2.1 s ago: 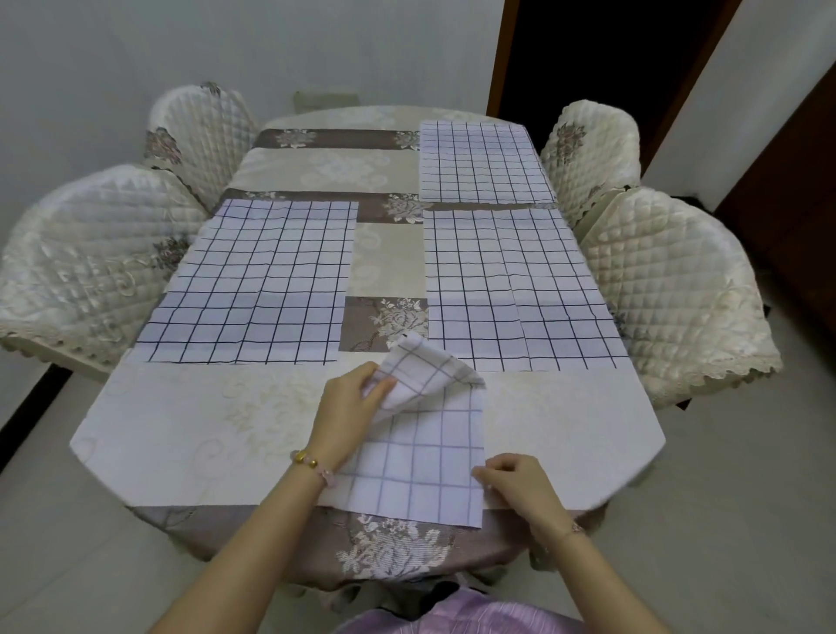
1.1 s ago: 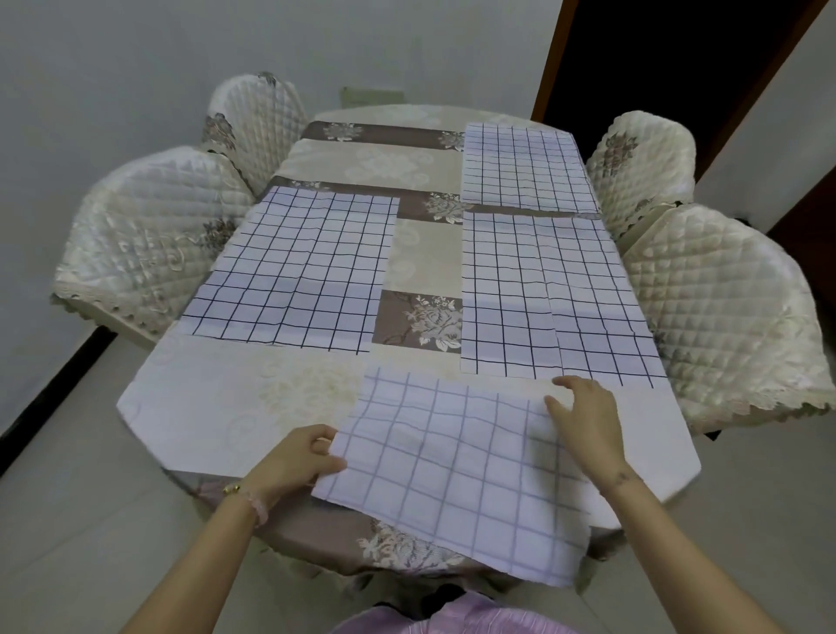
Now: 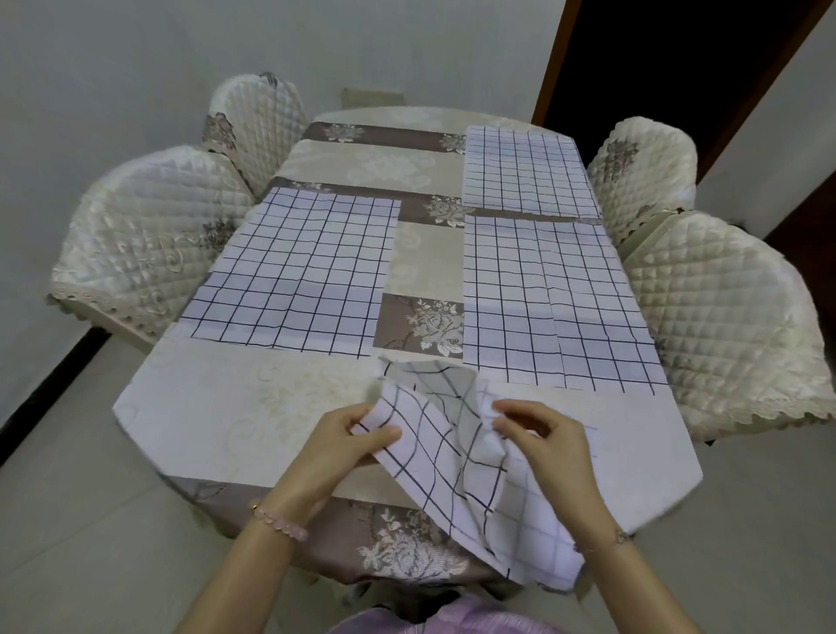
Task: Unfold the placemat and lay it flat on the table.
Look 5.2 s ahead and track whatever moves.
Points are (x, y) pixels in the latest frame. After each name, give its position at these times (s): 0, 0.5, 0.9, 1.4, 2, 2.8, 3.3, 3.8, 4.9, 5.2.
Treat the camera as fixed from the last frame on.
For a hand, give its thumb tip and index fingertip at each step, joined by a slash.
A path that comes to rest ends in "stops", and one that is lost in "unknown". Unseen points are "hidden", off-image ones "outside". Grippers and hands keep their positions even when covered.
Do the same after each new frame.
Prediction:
white checked placemat: (470, 464) (432, 413) (436, 403) (438, 414) (412, 451) outside outside outside (61, 125) (121, 82)
left hand: (396, 429)/(402, 420) (279, 316)/(283, 317) (314, 282)/(304, 290) (309, 383)/(300, 383) (241, 450)/(253, 450) outside outside outside (15, 90)/(19, 94) (93, 52)/(98, 56)
right hand: (495, 423)/(493, 409) (585, 341)/(580, 336) (547, 290)/(538, 305) (555, 365)/(561, 374) (526, 385)/(544, 402) outside outside outside (120, 114)/(115, 111) (162, 69)/(151, 63)

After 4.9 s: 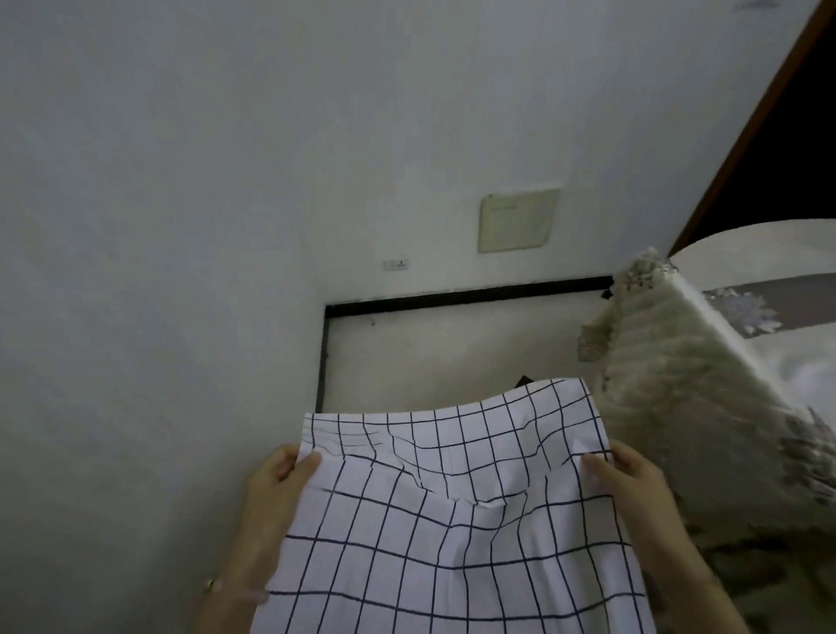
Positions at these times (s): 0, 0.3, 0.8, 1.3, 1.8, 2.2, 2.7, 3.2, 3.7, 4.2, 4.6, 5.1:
white checked placemat: (451, 510) (481, 348) (586, 237) (743, 259) (820, 317) (810, 336) (799, 339) stops
left hand: (318, 453)/(325, 456) (376, 297)/(382, 300) (532, 166)/(535, 174) (705, 164)/(708, 171) (750, 240)/(738, 247) (743, 263)/(737, 263) (725, 263)/(728, 261) (761, 305)/(749, 321) (761, 335)/(788, 344) (799, 276)/(799, 283) (752, 311)/(749, 327) (744, 317)/(752, 326)
right hand: (585, 454)/(575, 453) (607, 326)/(599, 326) (741, 271)/(736, 258) outside outside outside outside (818, 360)/(828, 366) (800, 374)/(825, 374) (800, 374)/(828, 370) outside outside

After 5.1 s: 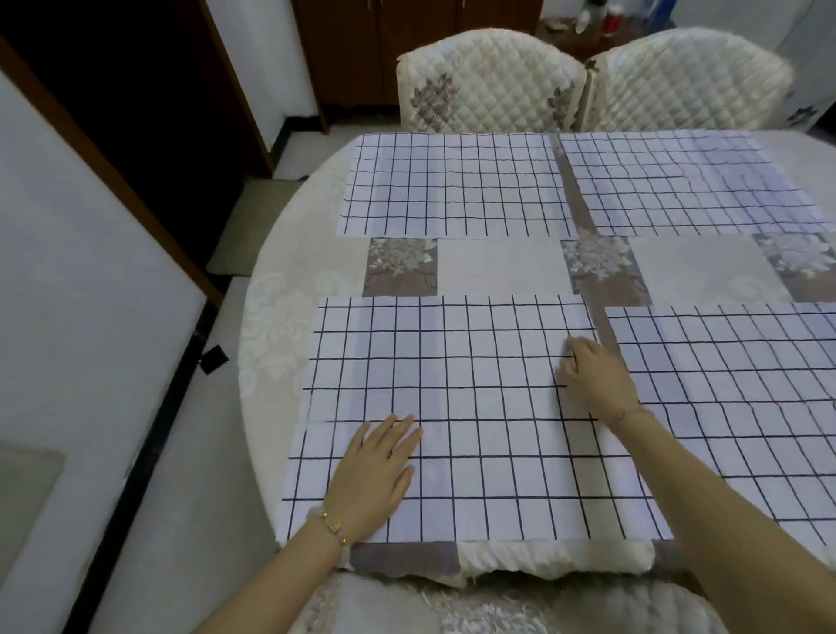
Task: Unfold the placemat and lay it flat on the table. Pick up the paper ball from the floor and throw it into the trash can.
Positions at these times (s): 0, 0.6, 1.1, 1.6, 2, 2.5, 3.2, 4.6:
left hand: (411, 464)/(415, 441) (193, 537)/(211, 524) outside outside outside outside outside outside
right hand: (570, 360)/(567, 358) (382, 463)/(371, 468) outside outside outside outside outside outside

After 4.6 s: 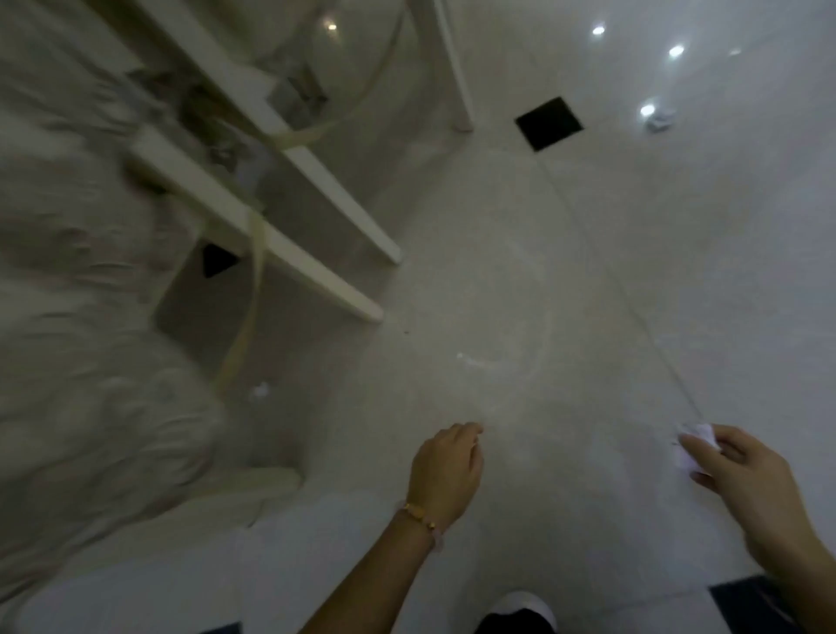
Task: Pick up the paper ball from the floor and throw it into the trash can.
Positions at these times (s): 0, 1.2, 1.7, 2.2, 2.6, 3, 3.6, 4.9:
crumpled white paper ball: (695, 446) (489, 400) (526, 405) outside hidden hidden hidden hidden
crumpled white paper ball: (260, 390) (276, 387) (392, 404) (451, 531) hidden hidden hidden hidden
left hand: (477, 444)/(482, 436) (274, 389)/(275, 385) (402, 396)/(404, 406) (467, 495)/(471, 514) unknown
right hand: (681, 425)/(679, 428) (480, 403)/(489, 395) (515, 400)/(515, 404) outside unknown

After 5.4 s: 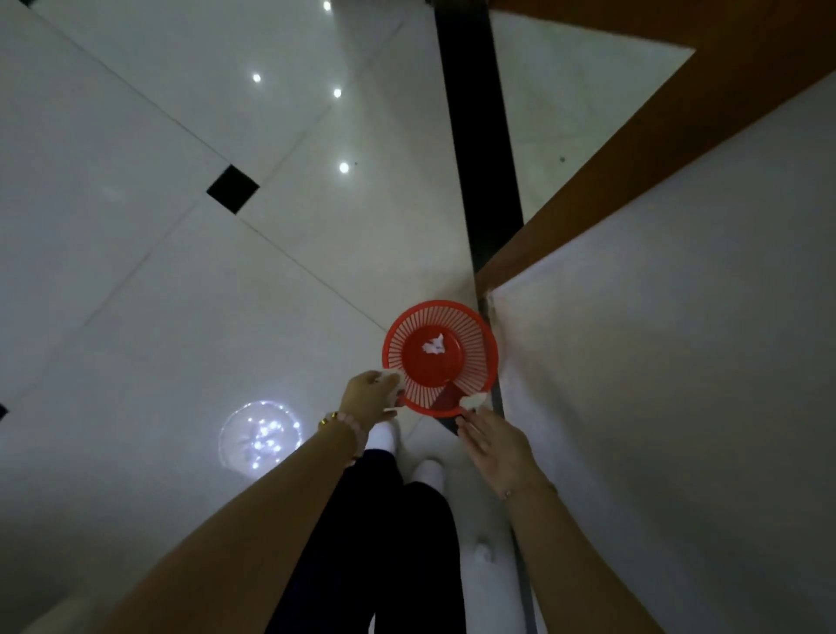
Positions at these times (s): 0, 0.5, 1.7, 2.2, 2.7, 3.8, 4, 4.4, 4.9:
crumpled white paper ball: (473, 403) (418, 364) hidden hidden hidden hidden hidden hidden hidden
crumpled white paper ball: (391, 379) (413, 345) hidden hidden hidden hidden hidden hidden hidden
crumpled white paper ball: (483, 552) (483, 552) (483, 552) (484, 544) (430, 563) outside outside outside outside
left hand: (399, 376)/(403, 384) (352, 427)/(360, 432) outside (360, 593)/(358, 567) (316, 613)/(312, 590) outside outside outside outside
right hand: (475, 412)/(464, 406) (496, 486)/(488, 495) outside (478, 552)/(483, 535) (420, 564)/(421, 556) outside outside outside outside

